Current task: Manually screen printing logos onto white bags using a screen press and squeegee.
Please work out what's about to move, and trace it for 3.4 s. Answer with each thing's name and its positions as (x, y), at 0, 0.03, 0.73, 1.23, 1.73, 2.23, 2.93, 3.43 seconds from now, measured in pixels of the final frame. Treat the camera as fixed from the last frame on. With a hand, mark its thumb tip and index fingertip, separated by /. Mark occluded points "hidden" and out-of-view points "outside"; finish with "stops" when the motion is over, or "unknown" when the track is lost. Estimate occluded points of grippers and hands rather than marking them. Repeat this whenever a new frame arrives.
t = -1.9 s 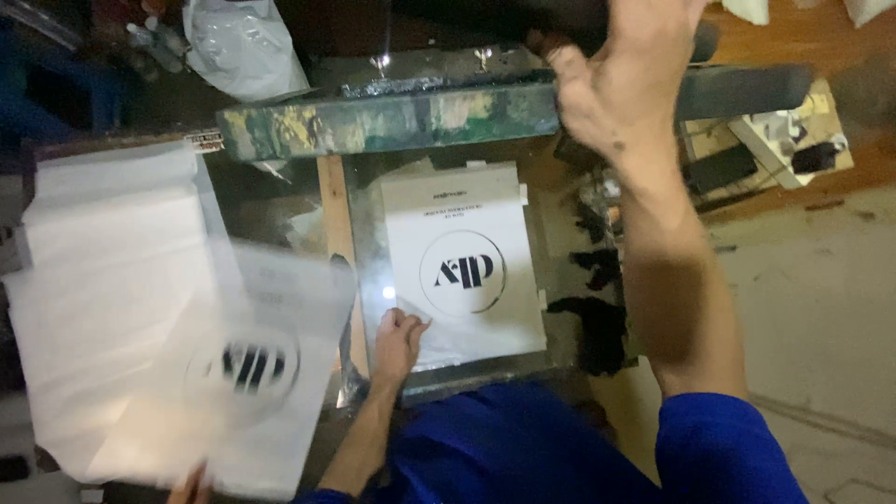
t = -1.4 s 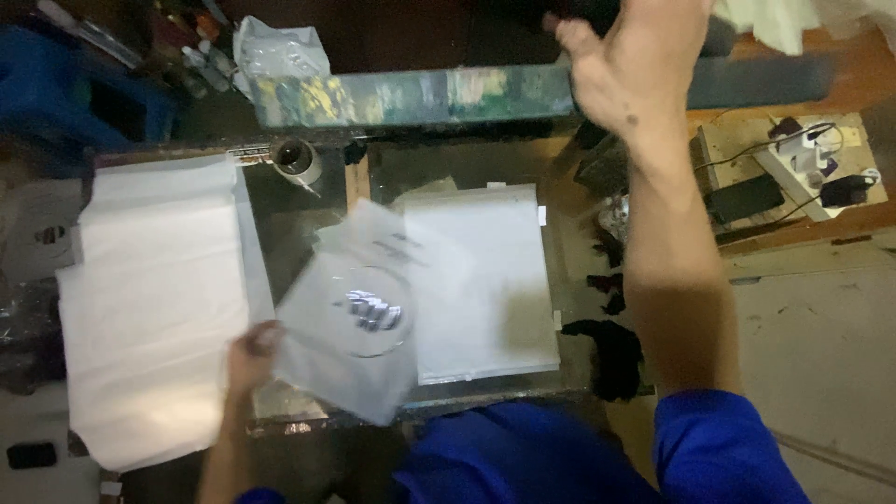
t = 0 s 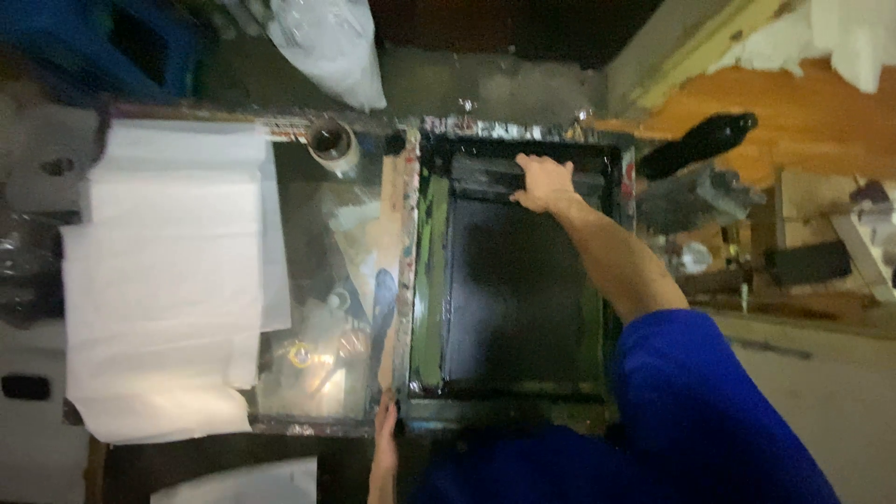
paint-stained screen printing frame: (515, 280) (518, 279) (543, 300) (600, 149) (617, 162) (515, 286) (513, 278) (521, 285)
ink-stained squeegee: (525, 178) (529, 177) (587, 387) (813, 137) (819, 148) (538, 358) (525, 177) (527, 138)
white plastic logo bag: (504, 314) (504, 314) (504, 314) (504, 301) (334, 287) (286, 305) stops
left hand: (390, 400)/(392, 384) (388, 401)/(393, 384) (380, 370)/(370, 332) (454, 369)/(446, 370) (202, 334)/(214, 304) (426, 413)/(383, 379) (395, 391)/(383, 387) (374, 385)/(387, 387)
right hand: (516, 200)/(521, 164) (516, 198)/(521, 162) (597, 426)/(619, 381) (769, 115)/(812, 138) (736, 126)/(836, 85) (526, 371)/(534, 337) (514, 204)/(517, 171) (509, 164)/(518, 123)

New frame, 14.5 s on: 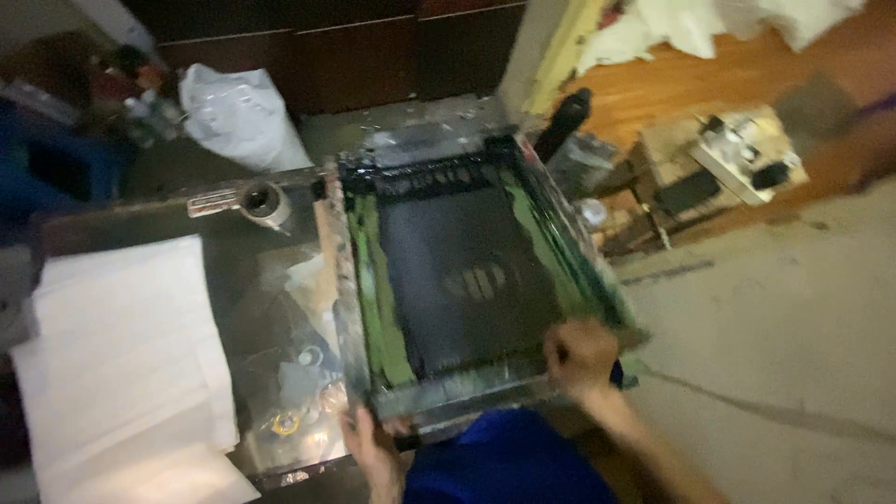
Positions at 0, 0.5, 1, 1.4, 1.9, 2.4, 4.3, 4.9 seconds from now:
paint-stained screen printing frame: (469, 273) (468, 278) (463, 270) (453, 277) (451, 260) (462, 277) (448, 228) (454, 281)
ink-stained squeegee: (437, 143) (433, 137) (445, 180) (474, 371) (447, 282) (450, 270) (471, 265) (443, 219)
white plastic logo bag: hidden hidden hidden hidden hidden hidden (224, 411) outside
left hand: (366, 422)/(346, 402) (366, 407)/(374, 431) (369, 394)/(375, 405) (374, 403)/(374, 414) (374, 393)/(375, 409) (374, 409)/(382, 408) (247, 414)/(233, 410) (408, 421)/(389, 402)
right hand: (550, 338)/(546, 334) (434, 177)/(429, 135) (447, 214)/(440, 176) (478, 353)/(470, 318) (460, 279)/(455, 260) (462, 278)/(451, 246) (541, 225)/(541, 196) (452, 240)/(445, 217)

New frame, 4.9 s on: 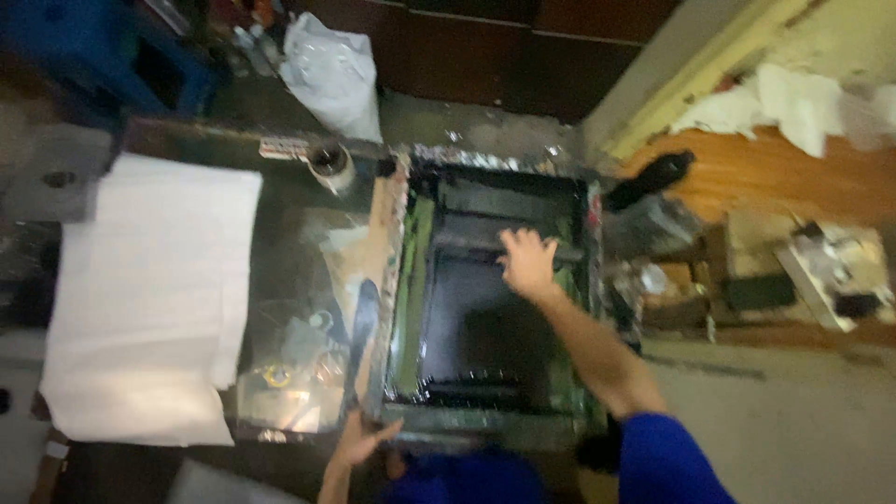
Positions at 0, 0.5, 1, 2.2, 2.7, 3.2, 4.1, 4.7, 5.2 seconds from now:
paint-stained screen printing frame: (490, 301) (492, 291) (486, 281) (526, 296) (530, 243) (533, 192) (482, 273) (494, 292) (519, 239)
ink-stained squeegee: (508, 241) (501, 288) (491, 379) (545, 294) (595, 231) (647, 164) (500, 220) (491, 387) (578, 220)
white plastic logo bag: (476, 351) (476, 351) (476, 351) (476, 351) (489, 306) (248, 283) (174, 448) hidden hidden
left hand: (403, 423)/(389, 397) (405, 418)/(370, 394) (401, 412)/(371, 403) (415, 350)/(398, 334) (413, 361)/(399, 331) (167, 324)/(158, 296) (390, 401)/(362, 391) (360, 388)/(359, 376) (415, 385)/(408, 371)
right hand: (503, 261)/(503, 235) (492, 307)/(494, 269) (489, 395)/(488, 365) (580, 331)/(603, 288) unknown

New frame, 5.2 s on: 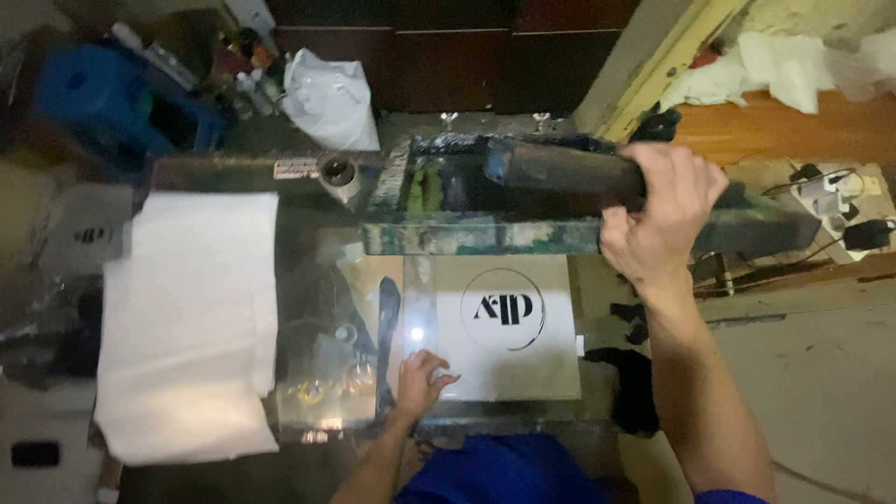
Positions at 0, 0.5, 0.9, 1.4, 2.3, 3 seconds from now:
paint-stained screen printing frame: (539, 196) (534, 85) (539, 246) (500, 268) (506, 273) (542, 237)
ink-stained squeegee: (588, 171) (669, 43) (574, 236) (520, 359) (511, 160) (507, 175)
white plastic logo bag: (504, 311) (440, 309) (274, 305) stops
left hand: (456, 373)/(448, 363) (334, 350)/(340, 346) (313, 359)/(294, 340) (437, 394)/(409, 390) (386, 379)/(405, 373) (372, 332)/(389, 328)
right hand: (613, 205)/(623, 160) (617, 35)/outside (581, 264)/(592, 230) (512, 372)/(513, 341) (502, 189)/(510, 147) (665, 229)/(687, 218)

